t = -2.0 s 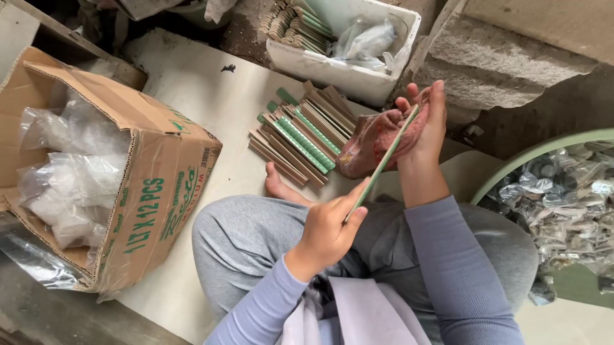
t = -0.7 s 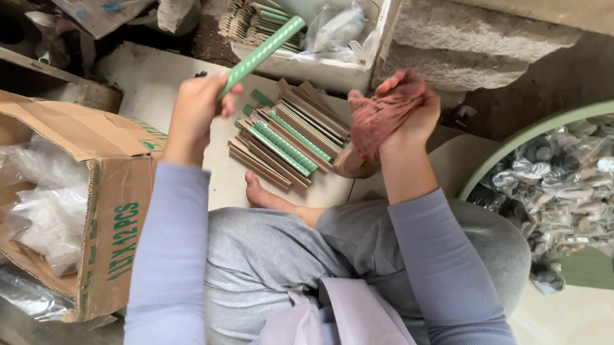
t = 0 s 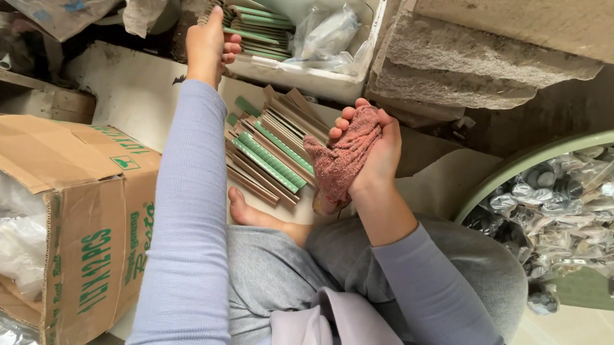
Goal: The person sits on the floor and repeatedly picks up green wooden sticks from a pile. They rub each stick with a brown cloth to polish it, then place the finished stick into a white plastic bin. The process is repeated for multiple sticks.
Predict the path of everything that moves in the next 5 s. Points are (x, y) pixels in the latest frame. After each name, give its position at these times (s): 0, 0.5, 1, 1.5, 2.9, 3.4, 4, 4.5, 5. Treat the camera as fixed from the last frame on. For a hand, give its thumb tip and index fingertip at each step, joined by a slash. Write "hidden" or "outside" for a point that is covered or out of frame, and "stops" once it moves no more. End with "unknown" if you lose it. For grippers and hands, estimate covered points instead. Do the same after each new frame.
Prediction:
reddish-brown cloth: (343, 158) (336, 161) (310, 188) (286, 192) (247, 223) (283, 220) (298, 203) (257, 235) (276, 226)
green wooden stick: hidden (266, 164) (268, 168) (259, 171) (221, 186) (265, 183) (268, 192) (226, 181) (268, 191)
left hand: (217, 10)/(239, 39) (239, 141)/(226, 132) (259, 160)/(241, 145) (261, 152)/(267, 142) (200, 161)/(249, 179) (246, 185)/(278, 171) (257, 190)/(281, 174) (214, 161)/(265, 148) (264, 171)/(284, 154)
right hand: (376, 114)/(361, 106) (375, 115)/(352, 111) (310, 166)/(324, 144) (288, 158)/(294, 133) (251, 199)/(232, 178) (281, 165)/(275, 160) (314, 143)/(305, 132) (235, 211)/(236, 202) (262, 170)/(264, 164)

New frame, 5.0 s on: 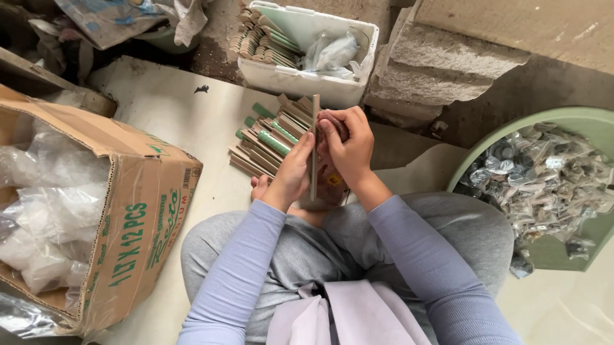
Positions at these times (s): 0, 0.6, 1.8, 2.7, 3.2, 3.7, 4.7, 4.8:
reddish-brown cloth: (330, 165) (323, 169) (336, 163) (319, 152) (327, 165) (329, 175) (313, 185) (310, 188)
green wooden stick: (315, 147) (249, 125) (277, 128) (316, 141) hidden hidden (306, 169) (297, 156)
left hand: (310, 133)/(323, 123) (224, 113)/(235, 96) (270, 120)/(275, 115) (315, 136)/(317, 121) (325, 145)/(319, 138) (330, 149)/(328, 130) (308, 134)/(315, 135) (284, 117)/(297, 128)
right hand: (321, 118)/(324, 113) (292, 191)/(294, 187) (289, 171)/(280, 158) (331, 135)/(330, 113) (328, 125)/(324, 134) (355, 123)/(321, 146) (291, 161)/(295, 184) (286, 167)/(293, 191)

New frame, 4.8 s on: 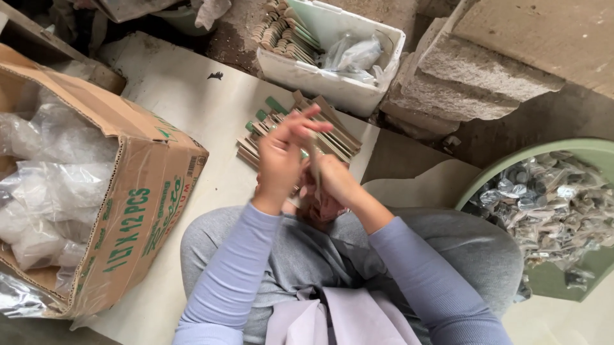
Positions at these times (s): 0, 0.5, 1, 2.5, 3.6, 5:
reddish-brown cloth: (320, 196) (335, 180) (339, 164) (326, 189) (331, 182) (336, 166)
green wooden stick: (316, 165) (317, 14) (308, 43) hidden hidden hidden
green wooden stick: hidden hidden hidden (313, 146) (295, 139) (352, 143)
left hand: (307, 123)/(320, 136) outside (285, 37)/(292, 35) (313, 140)/(310, 139) (278, 135)/(275, 109) (335, 178)/(330, 172)
right hand: (299, 172)/(303, 197) (290, 165)/(298, 194) (297, 155)/(308, 186) (326, 142)/(340, 141) (342, 128)/(345, 151) (316, 168)/(319, 129)

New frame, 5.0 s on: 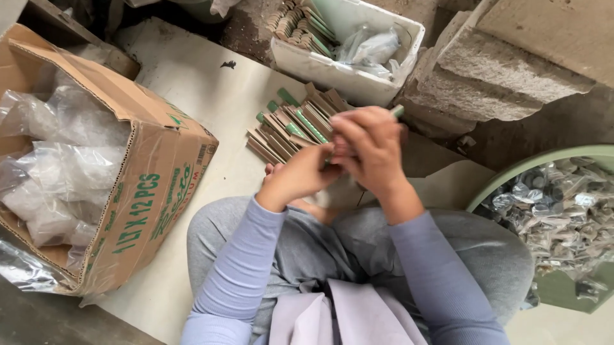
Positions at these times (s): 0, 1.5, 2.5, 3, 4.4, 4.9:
reddish-brown cloth: (345, 158) (372, 149) (345, 182) (352, 167) (450, 144) (418, 129)
green wooden stick: (363, 136) (390, 125) (263, 149) (226, 142) (427, 153) (322, 47)
left hand: (344, 171)/(339, 165) (359, 154)/(360, 144) (221, 114)/(245, 116) (150, 111)/(169, 102) (384, 190)/(391, 193) (293, 46)/(291, 43)
right hand: (326, 160)/(330, 120) (419, 119)/(372, 110) (282, 161)/(294, 179) (357, 126)/(347, 124) (530, 97)/(482, 113) (475, 99)/(442, 102)

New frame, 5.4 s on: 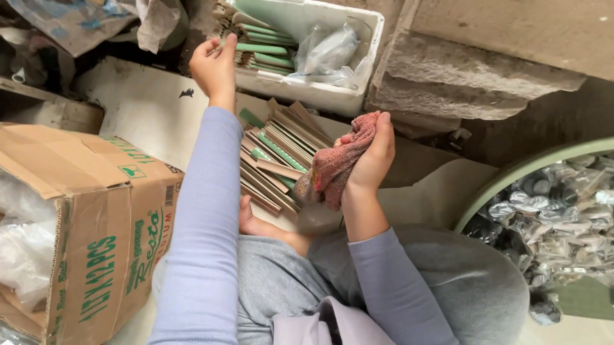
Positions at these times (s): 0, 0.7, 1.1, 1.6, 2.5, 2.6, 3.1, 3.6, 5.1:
reddish-brown cloth: (341, 161) (327, 189) (389, 243) (307, 227) (303, 215) (292, 224) (289, 204) hidden (263, 252)
green wooden stick: (283, 171) (288, 178) (297, 184) (263, 198) (291, 226) (281, 239) (315, 243) (284, 212) (243, 243)
left hand: (234, 36)/(222, 43) (270, 177)/(271, 166) (271, 174)/(270, 165) (252, 173)/(256, 163) (289, 189)/(308, 166) (284, 180)/(319, 170) (290, 173)/(309, 170) (254, 163)/(270, 167) (210, 158)/(230, 170)
right hand: (386, 116)/(365, 128) (334, 155)/(355, 144) (408, 178)/(411, 167) (315, 206)/(319, 192) (308, 192)/(300, 184) (291, 192)/(276, 187) (280, 209)/(270, 201) (292, 232)/(282, 218) (254, 247)/(239, 242)

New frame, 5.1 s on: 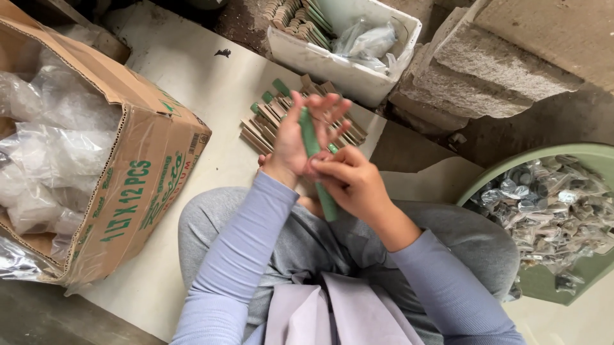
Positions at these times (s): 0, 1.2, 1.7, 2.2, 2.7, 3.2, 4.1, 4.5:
reddish-brown cloth: (331, 177) (320, 183) (320, 183) (354, 169) (333, 160) (370, 162) (375, 128) (383, 118)
green wooden stick: (318, 165) (304, 144) (311, 149) (336, 185) (318, 162) (387, 120) (366, 94) (369, 90)
left hand: (293, 91)/(316, 101) (275, 86)/(303, 97) (295, 94)/(312, 114) (341, 117)/(367, 124) (302, 105)/(321, 109) (355, 125)/(370, 127) (362, 132)/(357, 108) (360, 130)/(356, 105)
right hand: (319, 174)/(314, 164) (317, 178)/(311, 172) (316, 177)/(313, 171) (347, 149)/(353, 144) (316, 165)/(328, 142) (390, 114)/(397, 108) (445, 220)/(431, 227) (407, 87)/(413, 65)

